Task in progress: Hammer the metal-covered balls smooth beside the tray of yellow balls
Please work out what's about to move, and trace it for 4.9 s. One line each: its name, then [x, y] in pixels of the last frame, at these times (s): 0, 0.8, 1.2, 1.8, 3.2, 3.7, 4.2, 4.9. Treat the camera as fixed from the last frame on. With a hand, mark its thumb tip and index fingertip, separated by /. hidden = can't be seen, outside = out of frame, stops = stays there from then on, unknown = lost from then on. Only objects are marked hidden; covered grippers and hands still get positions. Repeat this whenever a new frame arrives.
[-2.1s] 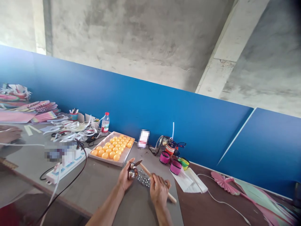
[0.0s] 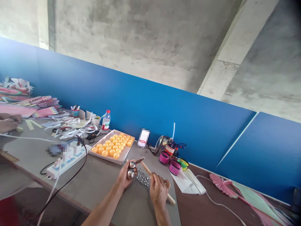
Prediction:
shiny metal-covered ball: [131, 174] [131, 174] [132, 173] [132, 173] [132, 173] [131, 167] [134, 165] [130, 168]

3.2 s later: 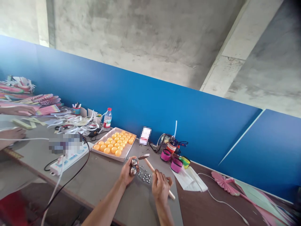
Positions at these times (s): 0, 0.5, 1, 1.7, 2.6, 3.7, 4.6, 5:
shiny metal-covered ball: [134, 163] [133, 160] [134, 159] [132, 160] hidden [138, 145] stops
shiny metal-covered ball: [134, 170] [133, 165] [135, 163] [132, 166] [133, 164] [135, 162] stops
left hand: [133, 157]/[135, 158] [131, 157]/[133, 158] [133, 158]/[133, 156] [129, 157]/[133, 156] [136, 162]/[136, 156] [134, 159]/[134, 157] stops

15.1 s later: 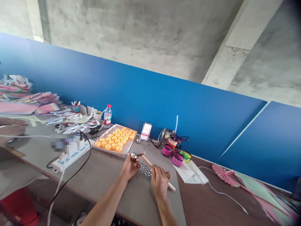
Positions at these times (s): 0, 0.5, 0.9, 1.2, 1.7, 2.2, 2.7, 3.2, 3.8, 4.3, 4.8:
wooden-handled hammer: [155, 168] [157, 169] [162, 167] [164, 167] [164, 167] [164, 164] [162, 166] [156, 169] stops
shiny metal-covered ball: [138, 141] [138, 141] [138, 141] [138, 141] [139, 144] [139, 147] [140, 151] [135, 156] stops
left hand: [130, 153]/[134, 158] [134, 153]/[136, 159] [133, 153]/[136, 154] [135, 150]/[136, 153] [146, 144]/[146, 141] [147, 137]/[147, 136] [137, 148]/[141, 149] [129, 153]/[135, 152] stops
right hand: [155, 169]/[153, 167] [156, 168]/[155, 166] [162, 167]/[161, 165] [164, 167]/[162, 165] [165, 166]/[162, 164] [165, 165]/[162, 163] [161, 167]/[160, 165] [155, 169]/[154, 167] stops

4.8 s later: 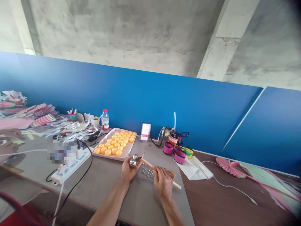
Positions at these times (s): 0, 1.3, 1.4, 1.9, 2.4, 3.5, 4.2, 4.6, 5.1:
wooden-handled hammer: [157, 170] [158, 169] [158, 169] [160, 169] [160, 168] [163, 167] stops
left hand: [130, 155]/[135, 154] [135, 155]/[135, 154] [136, 156]/[136, 155] [131, 153]/[137, 158] [133, 155]/[135, 154] [134, 155]/[137, 155] [137, 155]/[138, 156] [139, 155]/[138, 151] [146, 154]/[148, 150]
right hand: [157, 170]/[155, 168] [159, 169]/[157, 168] [158, 169]/[156, 168] [159, 168]/[158, 167] [161, 168]/[159, 167] [163, 167]/[161, 166] stops

